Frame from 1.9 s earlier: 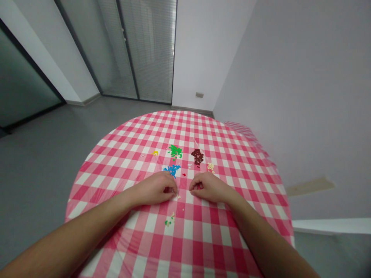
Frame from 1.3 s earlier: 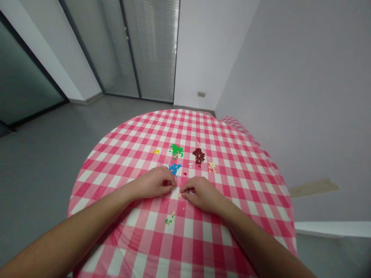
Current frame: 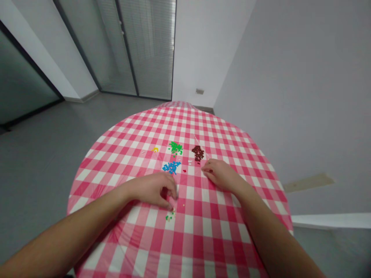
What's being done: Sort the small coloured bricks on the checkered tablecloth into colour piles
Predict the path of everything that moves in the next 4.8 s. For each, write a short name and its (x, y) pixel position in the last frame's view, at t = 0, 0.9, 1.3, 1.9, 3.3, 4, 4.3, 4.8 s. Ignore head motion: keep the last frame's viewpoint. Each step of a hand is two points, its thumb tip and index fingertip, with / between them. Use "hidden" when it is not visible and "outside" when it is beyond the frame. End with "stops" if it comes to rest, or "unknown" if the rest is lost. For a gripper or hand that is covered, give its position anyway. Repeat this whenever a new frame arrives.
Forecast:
left hand: (173, 210)/(176, 204) (179, 209)/(176, 209) (184, 196)/(183, 189) (182, 180)/(182, 183) (182, 176)/(185, 179) (179, 174)/(180, 180) (178, 190)/(182, 193) (181, 193)/(183, 196)
right hand: (205, 172)/(204, 179) (194, 187)/(190, 190) (190, 186)/(190, 185) (182, 179)/(194, 178) (187, 180)/(180, 180) (219, 170)/(217, 172) (216, 168)/(214, 171) (209, 165)/(206, 168)

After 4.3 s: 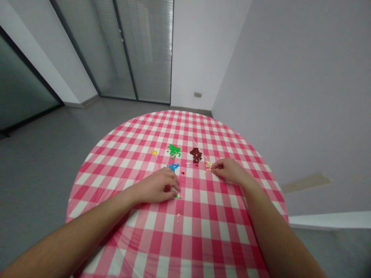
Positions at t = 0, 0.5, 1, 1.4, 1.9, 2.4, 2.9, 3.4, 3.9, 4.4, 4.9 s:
right hand: (214, 170)/(213, 173) (207, 167)/(204, 170) (187, 194)/(182, 197) (181, 196)/(180, 198) (183, 193)/(182, 196) (187, 190)/(185, 192) (186, 189)/(184, 191) (188, 188)/(186, 190) (189, 188)/(186, 190) (187, 188)/(185, 191) (185, 189)/(185, 191)

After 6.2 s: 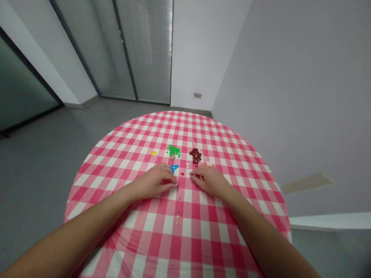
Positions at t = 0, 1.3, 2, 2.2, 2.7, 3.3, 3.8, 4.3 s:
left hand: (176, 185)/(177, 187) (167, 160)/(166, 163) (164, 161)/(166, 164) (164, 163)/(168, 165) (165, 162)/(169, 161) (165, 162)/(171, 160) (168, 178)/(176, 181) (178, 202)/(181, 206)
right hand: (192, 178)/(189, 179) (187, 173)/(183, 174) (183, 170)/(180, 170) (187, 170)/(180, 170) (190, 172)/(190, 176) (216, 168)/(217, 172) (219, 169)/(218, 173) (217, 170)/(216, 175)

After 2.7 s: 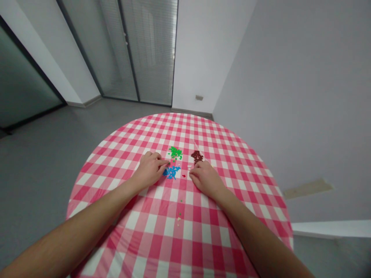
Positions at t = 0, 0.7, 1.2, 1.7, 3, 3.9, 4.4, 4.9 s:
left hand: (167, 163)/(170, 163) (166, 163)/(172, 162) (169, 179)/(177, 183) (179, 204)/(182, 208) (184, 217)/(183, 221) (171, 164)/(169, 167) (168, 161)/(167, 164) (166, 165)/(170, 167)
right hand: (191, 174)/(191, 178) (217, 170)/(218, 175) (220, 172)/(219, 176) (218, 173)/(217, 177) (211, 173)/(208, 175) (206, 178)/(203, 182) (180, 229)/(176, 231) unknown

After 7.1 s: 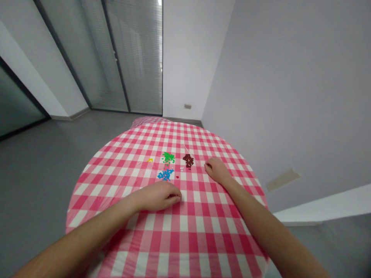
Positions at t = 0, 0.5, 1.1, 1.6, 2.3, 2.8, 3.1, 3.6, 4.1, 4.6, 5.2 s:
left hand: (177, 198)/(179, 206) (182, 203)/(174, 211) (182, 203)/(174, 211) (181, 204)/(174, 210) (181, 204)/(173, 210) (182, 203)/(175, 212) (181, 203)/(174, 210) (181, 204)/(174, 211) (183, 203)/(174, 211) (182, 202)/(174, 210) (171, 188)/(170, 196)
right hand: (206, 165)/(206, 169) (230, 159)/(230, 162) (216, 157)/(214, 158) (182, 173)/(178, 174) (221, 165)/(216, 167) (224, 160)/(220, 162) (179, 178)/(175, 179) (192, 176)/(188, 179) (225, 165)/(222, 166) (226, 163)/(222, 162) (207, 161)/(204, 161)

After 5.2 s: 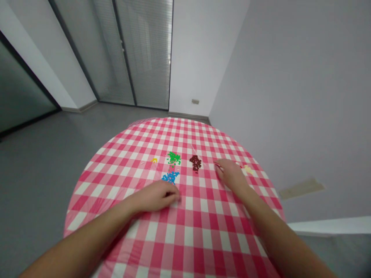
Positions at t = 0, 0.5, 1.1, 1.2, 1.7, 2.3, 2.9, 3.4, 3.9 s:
small bunch of yellow bricks: (155, 161) hidden hidden hidden hidden (237, 174) (238, 173) (238, 172) hidden
left hand: (176, 195)/(174, 203) (138, 154)/(138, 151) (141, 154)/(140, 153) (141, 154)/(140, 154) (142, 154)/(140, 155) stops
right hand: (216, 165)/(213, 164) (152, 163)/(150, 164) (158, 208)/(158, 209) (166, 208)/(165, 209) (212, 186)/(204, 184) (239, 173)/(233, 171) (230, 175)/(226, 176) (238, 172)/(236, 167) (232, 168)/(231, 170)

